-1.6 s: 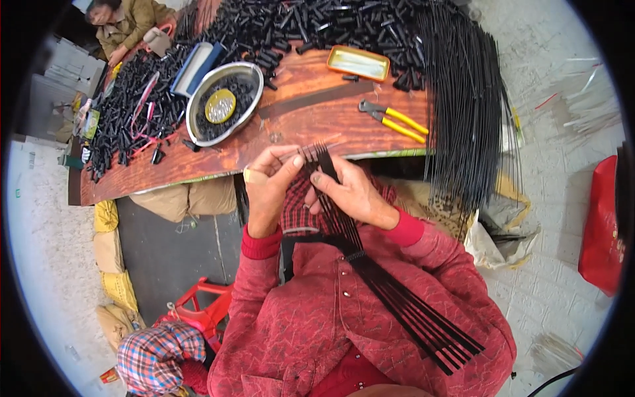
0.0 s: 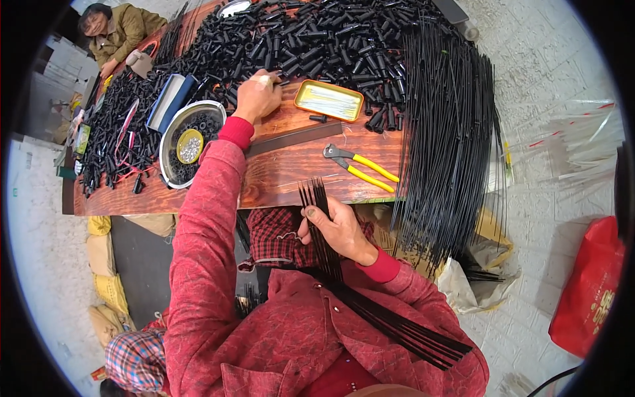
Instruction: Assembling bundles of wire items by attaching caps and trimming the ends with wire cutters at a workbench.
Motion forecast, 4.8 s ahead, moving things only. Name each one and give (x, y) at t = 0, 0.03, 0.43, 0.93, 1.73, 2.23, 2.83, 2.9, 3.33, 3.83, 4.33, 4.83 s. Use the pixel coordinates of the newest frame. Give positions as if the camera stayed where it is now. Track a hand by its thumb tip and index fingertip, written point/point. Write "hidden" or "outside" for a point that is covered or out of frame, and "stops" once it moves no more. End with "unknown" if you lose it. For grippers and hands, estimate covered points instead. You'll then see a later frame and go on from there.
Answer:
bundle of black wire ribs: (337, 286) (337, 286) (331, 294) (318, 294) (320, 298) (317, 299) (317, 300) (317, 300) (319, 298) (315, 300) stops
small black plastic sleeve: hidden hidden (269, 143) (265, 178) (266, 189) (264, 189) (267, 192) (267, 192) (263, 192) (254, 199) (253, 200) (246, 203)
left hand: (279, 85)/(278, 80) (274, 85)/(273, 80) (262, 149)/(277, 138) (257, 181)/(269, 172) (261, 194)/(269, 186) (257, 196)/(272, 182) (261, 200)/(272, 186) (260, 199)/(272, 185) (258, 202)/(266, 187) (258, 215)/(255, 194) (254, 215)/(257, 195) (250, 221)/(253, 198)
right hand: (308, 208)/(305, 215) (309, 209)/(306, 216) (304, 215)/(301, 221) (288, 218)/(287, 223) (292, 224)/(286, 227) (287, 224)/(286, 229) (284, 227)/(281, 231) (282, 228)/(281, 231) (279, 226)/(276, 226) (274, 231)/(271, 227) (270, 233)/(271, 239) (264, 238)/(265, 237)

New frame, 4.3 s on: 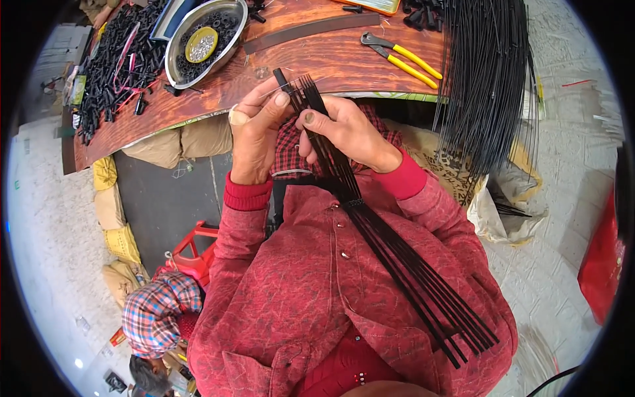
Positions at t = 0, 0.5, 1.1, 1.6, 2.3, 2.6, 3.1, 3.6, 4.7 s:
bundle of black wire ribs: (352, 203) (353, 205) (352, 204) (355, 203) (352, 196) (354, 185) (366, 182) (357, 196) (353, 201)
small black plastic sleeve: (281, 78) (272, 83) (272, 84) (275, 87) (295, 71) (310, 60) (321, 58) (301, 69) hidden
left hand: (282, 94)/(285, 75) (276, 102)/(280, 80) (276, 102)/(274, 83) (277, 104)/(279, 86) (290, 85)/(297, 71) outside outside (276, 50)/(291, 39) (283, 64)/(293, 45)
right hand: (303, 112)/(302, 126) (295, 119)/(294, 124) (298, 111)/(292, 121) (301, 113)/(294, 132) (309, 86)/(294, 90) (324, 76)/(313, 84) (334, 76)/(321, 85) (320, 87)/(304, 95) (309, 91)/(293, 99)

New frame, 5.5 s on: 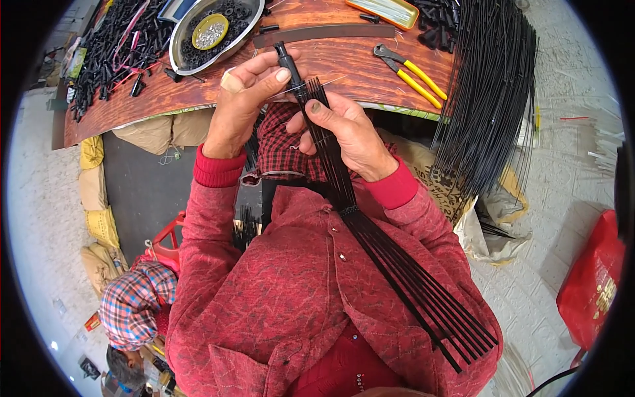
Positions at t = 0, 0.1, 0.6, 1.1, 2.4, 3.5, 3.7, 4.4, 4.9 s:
bundle of black wire ribs: (348, 210) (348, 210) (350, 208) (353, 210) (317, 100) (294, 100) (292, 103) (290, 103) (296, 102)
black plastic stepped cap: (288, 66) (285, 65) (279, 62) (272, 71) outside (260, 17) (257, 18) (259, 23) (269, 21)
left hand: (288, 72)/(297, 51) (285, 72)/(293, 53) (278, 74)/(278, 52) (277, 93)/(278, 60) (322, 98)/(276, 30) (266, 42)/(269, 35) (265, 44)/(267, 36) (261, 46)/(267, 30) (272, 45)/(276, 32)
right hand: (313, 101)/(294, 101) (311, 101)/(293, 103) (309, 99)/(293, 106) (306, 106)/(284, 115) (311, 28)/(308, 15) (294, 65)/(302, 55) (293, 62)/(302, 62) (286, 63)/(295, 68) (286, 72)/(297, 71)

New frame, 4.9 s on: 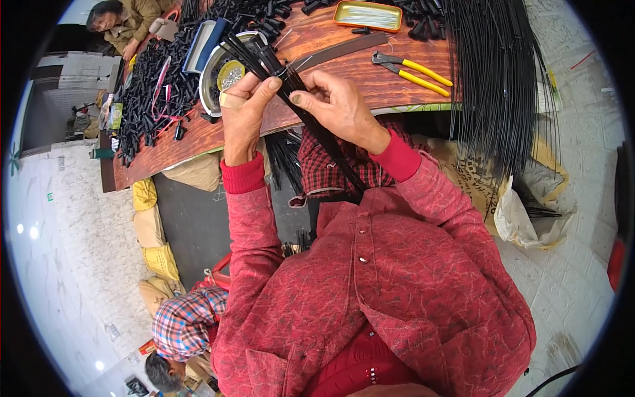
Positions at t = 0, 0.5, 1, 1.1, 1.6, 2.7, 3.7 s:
bundle of black wire ribs: (311, 122) (311, 122) (309, 125) (308, 127) (312, 123) (303, 133) (299, 130)
black plastic stepped cap: (269, 61) (269, 61) (270, 62) (271, 64) (276, 62) (264, 77) (253, 76)
left hand: (276, 80)/(278, 67) (276, 81)/(275, 70) (278, 83)/(275, 85) (280, 83)/(278, 80) (277, 81)/(280, 72) (272, 96)/(272, 78) (258, 89)/(258, 75)
right hand: (295, 98)/(305, 95) (298, 92)/(306, 96) (297, 94)/(311, 95) (296, 97)/(312, 96) (299, 95)/(307, 98) (288, 110)/(303, 110) (288, 106)/(298, 110)

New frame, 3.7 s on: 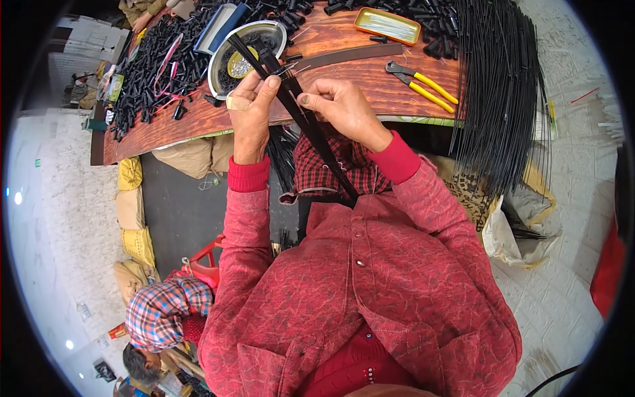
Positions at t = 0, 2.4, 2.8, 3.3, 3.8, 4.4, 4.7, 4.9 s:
bundle of black wire ribs: (308, 124) (301, 132) (300, 133) (301, 135) (303, 133) stops
black plastic stepped cap: (271, 63) (268, 73) (265, 74) (263, 79) (268, 76) (273, 75) (278, 72) (279, 70)
left hand: (274, 77)/(276, 63) (284, 91)/(279, 74) (283, 92)/(277, 76) (277, 95)/(277, 72) (279, 95)/(279, 68) (280, 92)/(276, 72) (285, 87)/(281, 68) (286, 90)/(281, 69)
right hand: (301, 99)/(309, 105) (298, 110)/(308, 114) (297, 111)/(308, 115) (292, 115)/(301, 112) (292, 114)/(299, 109) (293, 113)/(305, 109) (294, 98)/(311, 98) (299, 86)/(313, 96)

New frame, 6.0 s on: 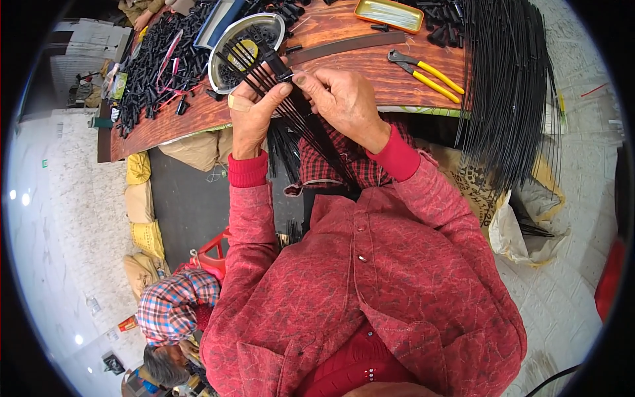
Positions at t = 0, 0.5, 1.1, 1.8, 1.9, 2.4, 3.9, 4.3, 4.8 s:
black plastic stepped cap: (276, 64) (278, 67) (278, 67) (275, 65) (274, 65) (273, 66) (274, 78) (279, 74) (281, 72)
left hand: (288, 84)/(280, 62) (288, 86)/(280, 62) (289, 88)/(281, 63) (296, 87)/(289, 63) (296, 85)/(289, 62) (294, 85)/(289, 64) (295, 95)/(287, 66) (299, 93)/(290, 64) (300, 90)/(291, 64)
right hand: (298, 77)/(313, 92) (302, 99)/(310, 97) (302, 96)/(310, 97) (299, 95)/(312, 92) (300, 94)/(311, 92) (297, 98)/(309, 95) (301, 101)/(310, 100) (309, 99)/(312, 87) (320, 92)/(316, 81)

